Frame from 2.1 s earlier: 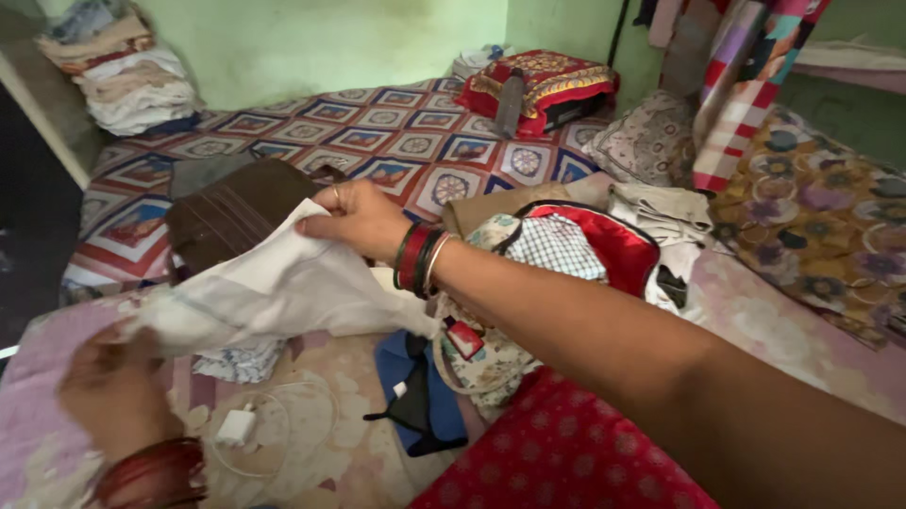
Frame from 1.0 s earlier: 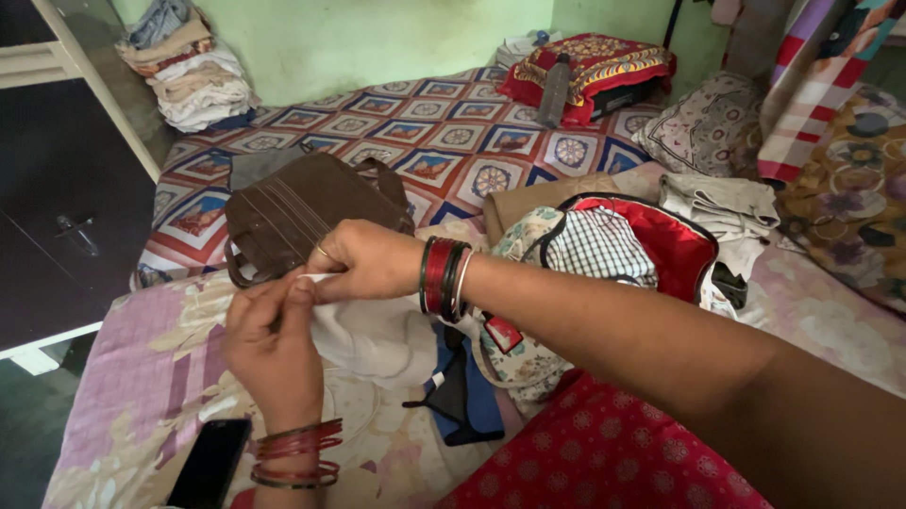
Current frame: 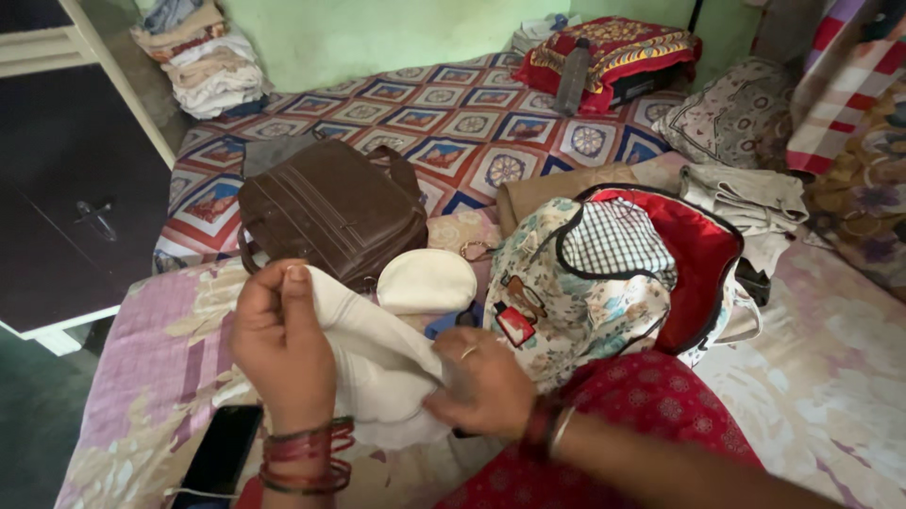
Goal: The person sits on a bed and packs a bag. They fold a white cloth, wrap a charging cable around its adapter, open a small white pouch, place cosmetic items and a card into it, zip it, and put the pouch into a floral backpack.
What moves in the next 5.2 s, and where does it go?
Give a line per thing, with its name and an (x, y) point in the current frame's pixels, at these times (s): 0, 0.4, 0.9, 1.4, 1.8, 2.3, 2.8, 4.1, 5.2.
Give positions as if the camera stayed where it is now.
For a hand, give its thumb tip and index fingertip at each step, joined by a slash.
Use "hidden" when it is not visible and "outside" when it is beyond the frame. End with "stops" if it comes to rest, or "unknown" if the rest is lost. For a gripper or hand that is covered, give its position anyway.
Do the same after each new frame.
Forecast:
white cloth with thin stripes: (375, 365) (371, 354) (295, 360) (275, 374) (343, 354) (385, 289) (450, 324) (459, 359) (451, 376)
left hand: (297, 270)/(302, 267) (244, 272)/(246, 267) (85, 315)/(87, 310) (36, 352)/(43, 346) (98, 395)/(91, 368) (265, 316)/(267, 309) (431, 321)/(430, 312) (417, 323)/(413, 316) (428, 331)/(423, 316)
right hand: (435, 404)/(438, 351) (481, 338)/(471, 326) (501, 294)/(498, 293) (506, 286)/(498, 286) (554, 243)/(542, 244) (487, 289)/(481, 290) (451, 333)/(440, 326) (475, 339)/(464, 334) (457, 349)/(459, 316)

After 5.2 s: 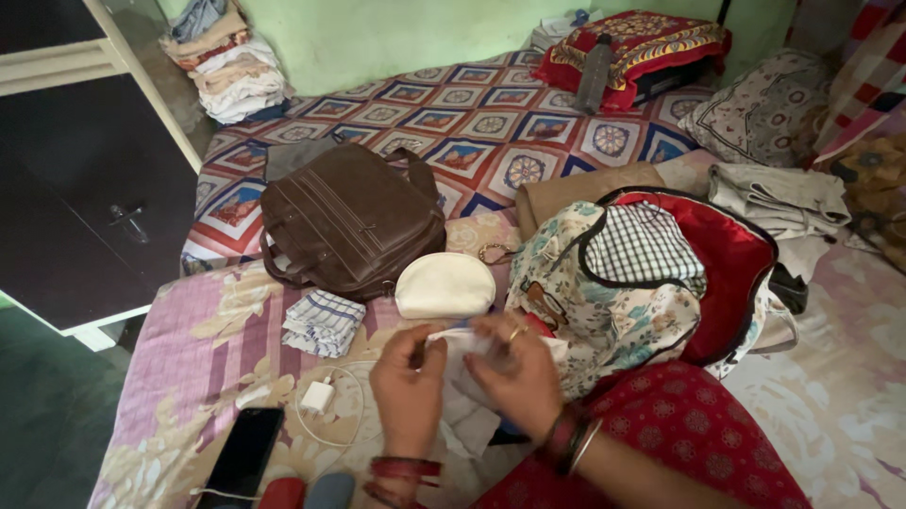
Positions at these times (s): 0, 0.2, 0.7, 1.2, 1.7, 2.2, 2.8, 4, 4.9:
white cloth with thin stripes: (464, 389) (452, 386) (373, 348) (379, 354) (405, 433) (405, 422) (400, 410) (406, 414) (427, 387)
left hand: (441, 342)/(437, 327) (415, 342)/(414, 329) (304, 337)/(303, 324) (329, 378)/(338, 374) (358, 462)/(363, 454) (338, 420)/(341, 413) (374, 412)/(365, 401) (432, 460)/(397, 410) (433, 395)/(410, 370)
right hand: (470, 361)/(473, 327) (480, 359)/(477, 319) (430, 300)/(430, 299) (452, 357)/(452, 351) (458, 443)/(459, 438) (445, 392)/(442, 378) (423, 445)/(412, 395) (426, 462)/(416, 398) (432, 405)/(417, 374)

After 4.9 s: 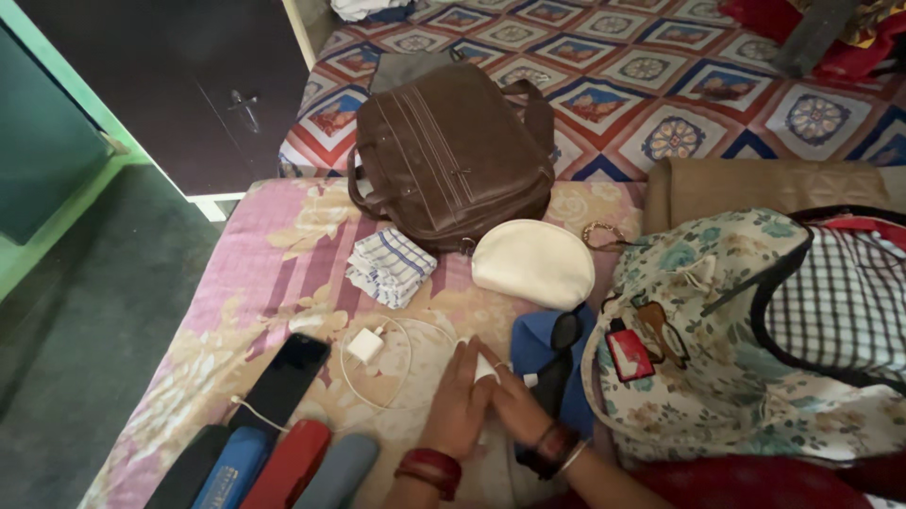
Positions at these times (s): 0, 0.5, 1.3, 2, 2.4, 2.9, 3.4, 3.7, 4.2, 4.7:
white cloth with thin stripes: (484, 370) (500, 357) (502, 365) (456, 315) (406, 260) (402, 269) (389, 259) stops
left hand: (488, 378)/(469, 339) (523, 369)/(487, 324) (477, 332)/(477, 328) (423, 286)/(428, 286) (391, 229)/(382, 234) (387, 245)/(370, 228) (533, 285)/(527, 276) (487, 337)/(478, 315) (380, 353)/(364, 327) (385, 331)/(359, 340)
right hand: (484, 382)/(476, 343) (513, 355)/(484, 352) (529, 339)/(498, 336) (523, 335)/(494, 316) (525, 342)/(495, 329) (525, 353)/(498, 338) (549, 333)/(526, 320) (516, 338)/(486, 325) (507, 351)/(479, 336) (489, 425)/(474, 383)

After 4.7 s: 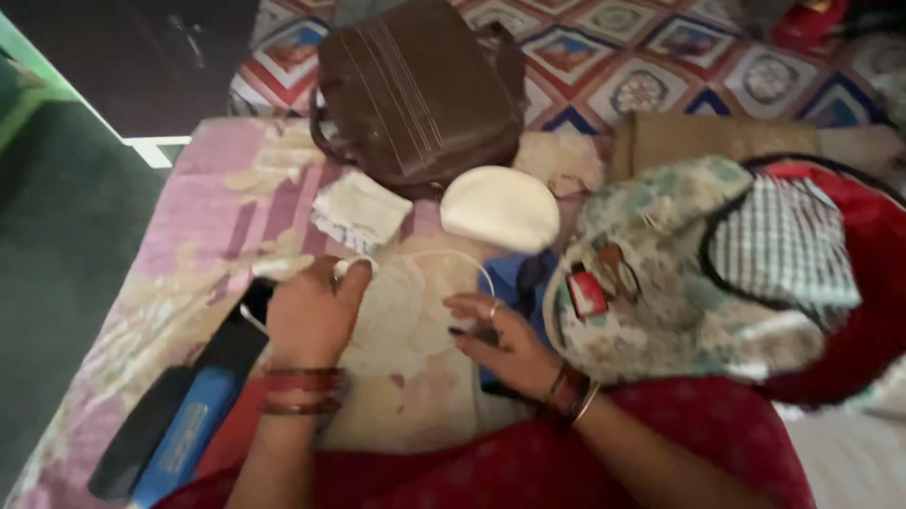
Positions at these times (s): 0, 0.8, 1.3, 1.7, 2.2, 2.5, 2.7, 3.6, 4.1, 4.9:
white charger with cable: (348, 269) (375, 298) (428, 198) (543, 141) (629, 134) (574, 193) (550, 243) (530, 215) (547, 217) (519, 254)
left hand: (366, 266)/(340, 277) (362, 250)/(354, 281) (406, 272)/(425, 262) (332, 273)/(333, 270) (291, 271)/(302, 273) (367, 260)/(380, 247) (396, 274)/(410, 257) (480, 325)/(483, 306) (479, 305)/(490, 314) (440, 277)/(440, 281)
right hand: (465, 352)/(452, 315) (365, 316)/(377, 256) (433, 196)/(421, 192) (548, 142)/(526, 148) (628, 125)/(602, 135) (577, 187)/(555, 200) (550, 230)/(531, 243) (549, 199)/(522, 206) (565, 204)/(545, 211) (519, 247)/(517, 246)

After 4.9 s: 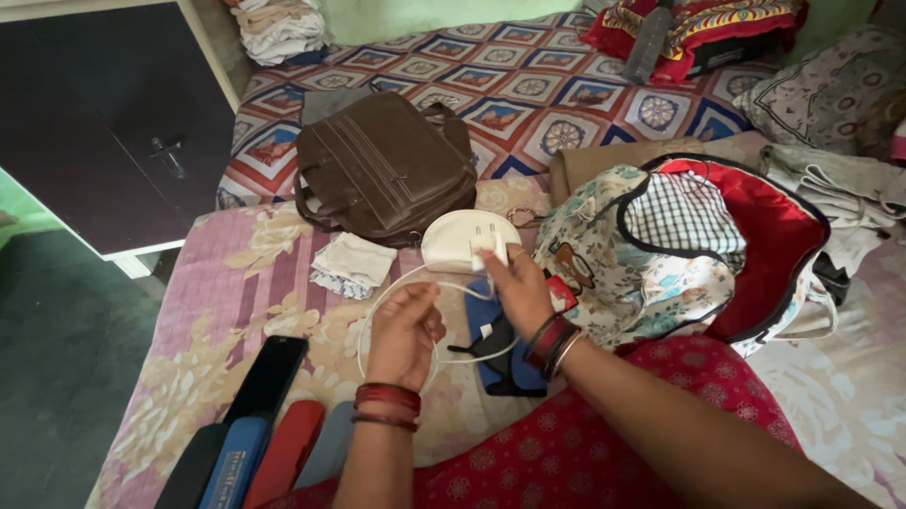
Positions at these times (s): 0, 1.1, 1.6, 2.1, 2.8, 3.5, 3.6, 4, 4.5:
white charger with cable: (487, 252) (499, 394) (385, 290) (418, 299) (468, 313) (485, 290) (484, 296) (496, 308) (492, 290)
left hand: (430, 288)/(430, 292) (298, 286)/(311, 286) (362, 280)/(378, 277) (417, 284)/(438, 281) (389, 278)/(393, 268) (458, 298)/(461, 295) (449, 295)/(458, 292) (470, 306)/(474, 299) (477, 307)/(483, 306)
right hand: (487, 256)/(485, 258) (544, 289)/(557, 324) (508, 375)/(536, 400) (484, 335)/(481, 297) (465, 308)/(459, 308) (482, 294)/(473, 283) (481, 314)/(477, 281) (494, 320)/(479, 291) (497, 288)/(490, 284)

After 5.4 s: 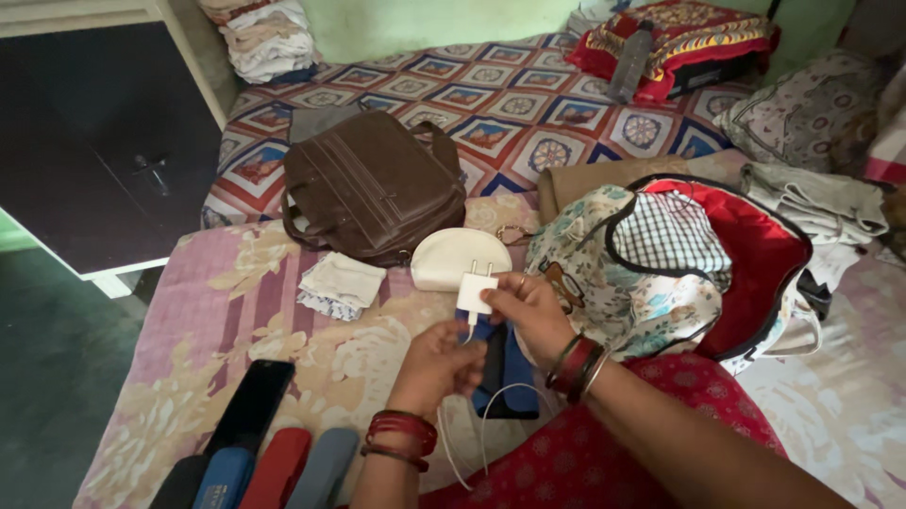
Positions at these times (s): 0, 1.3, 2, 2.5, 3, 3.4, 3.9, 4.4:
white charger with cable: (477, 293) (458, 359) (488, 266) (470, 303) (467, 366) (473, 295) (489, 239) (472, 296)
left hand: (479, 345)/(474, 332) (434, 325)/(437, 321) (483, 333)/(490, 330) (460, 339)/(453, 342) (435, 328)/(435, 321) (443, 317)/(456, 316) (475, 331)/(483, 329) (440, 314)/(434, 318)
right hand: (488, 293)/(483, 292) (475, 361)/(457, 340) (496, 268)/(490, 260) (476, 312)/(475, 295) (483, 374)/(466, 357) (490, 294)/(473, 279) (497, 241)/(494, 232) (483, 303)/(480, 282)

